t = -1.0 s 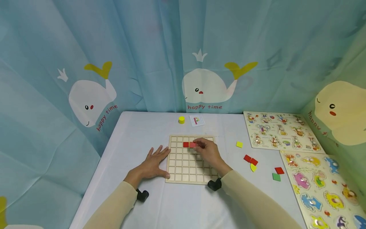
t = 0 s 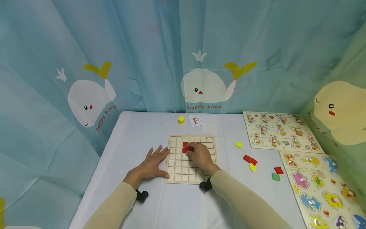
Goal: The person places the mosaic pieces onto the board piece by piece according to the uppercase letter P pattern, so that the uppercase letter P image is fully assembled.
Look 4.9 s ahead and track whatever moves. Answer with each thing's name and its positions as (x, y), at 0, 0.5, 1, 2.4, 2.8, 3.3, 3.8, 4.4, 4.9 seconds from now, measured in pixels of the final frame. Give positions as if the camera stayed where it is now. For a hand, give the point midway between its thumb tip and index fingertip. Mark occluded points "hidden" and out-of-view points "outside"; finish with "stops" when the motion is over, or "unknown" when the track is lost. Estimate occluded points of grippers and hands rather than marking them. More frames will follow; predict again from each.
right hand: (193, 151) (193, 151) (193, 151) (193, 149) (200, 144) (233, 145) (254, 156) (252, 160) (252, 159)

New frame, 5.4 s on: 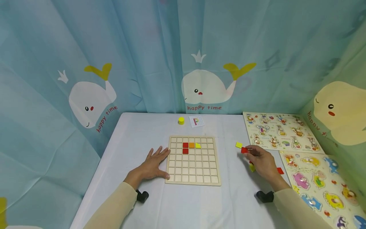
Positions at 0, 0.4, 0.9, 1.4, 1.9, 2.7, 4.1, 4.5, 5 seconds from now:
red square tile: (244, 150) (237, 146) (218, 143) (200, 146) (189, 152) (185, 157) stops
right hand: (252, 151) (245, 146) (226, 144) (208, 147) (198, 153) (194, 157) (193, 156) (199, 151) (222, 148)

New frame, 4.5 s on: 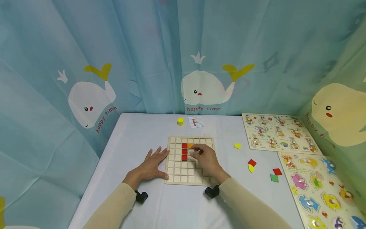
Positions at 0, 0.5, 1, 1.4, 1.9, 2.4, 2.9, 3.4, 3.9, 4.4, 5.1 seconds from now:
red square tile: (252, 163) (252, 163) (252, 163) (252, 163) (245, 159) (241, 161) (241, 161) (242, 157) (240, 152) (232, 149) (205, 150)
right hand: (198, 151) (221, 149) (253, 156) (263, 162) (255, 161) (251, 162) (251, 163) (251, 159) (250, 154) (242, 149) (213, 150)

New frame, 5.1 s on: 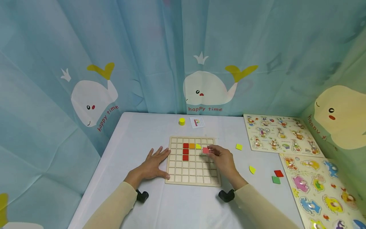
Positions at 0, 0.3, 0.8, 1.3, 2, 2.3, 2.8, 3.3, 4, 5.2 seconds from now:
red square tile: (206, 151) (197, 153) (190, 158) (186, 163) stops
right hand: (215, 151) (206, 154) (199, 159) (195, 164) (194, 165) (194, 164) (194, 164) (194, 163) (213, 153) (287, 169)

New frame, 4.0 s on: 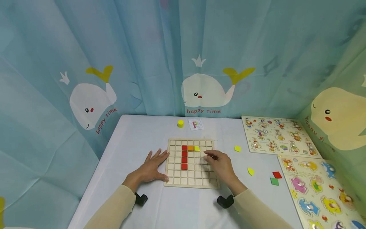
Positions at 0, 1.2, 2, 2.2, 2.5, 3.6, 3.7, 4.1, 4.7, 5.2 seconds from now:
red square tile: (277, 175) (276, 174) (274, 172) (274, 173) (274, 173) (258, 163) (257, 163) stops
green square tile: (274, 181) (274, 181) (274, 181) (274, 181) (274, 181) (258, 171) stops
right hand: (211, 155) (286, 170) (281, 170) (285, 169) (286, 173) (265, 162) stops

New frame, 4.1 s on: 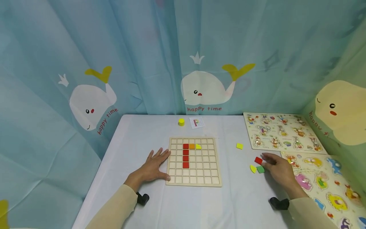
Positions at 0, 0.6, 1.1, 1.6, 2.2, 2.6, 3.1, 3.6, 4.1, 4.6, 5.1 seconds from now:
red square tile: (259, 160) (258, 160) (257, 160) (257, 156) (247, 153) (232, 150) (212, 152) (196, 161) (188, 168) (186, 171) (186, 172)
right hand: (270, 160) (268, 160) (268, 158) (264, 156) (254, 153) (239, 150) (220, 153) (204, 162) (197, 170) (194, 172) (195, 172)

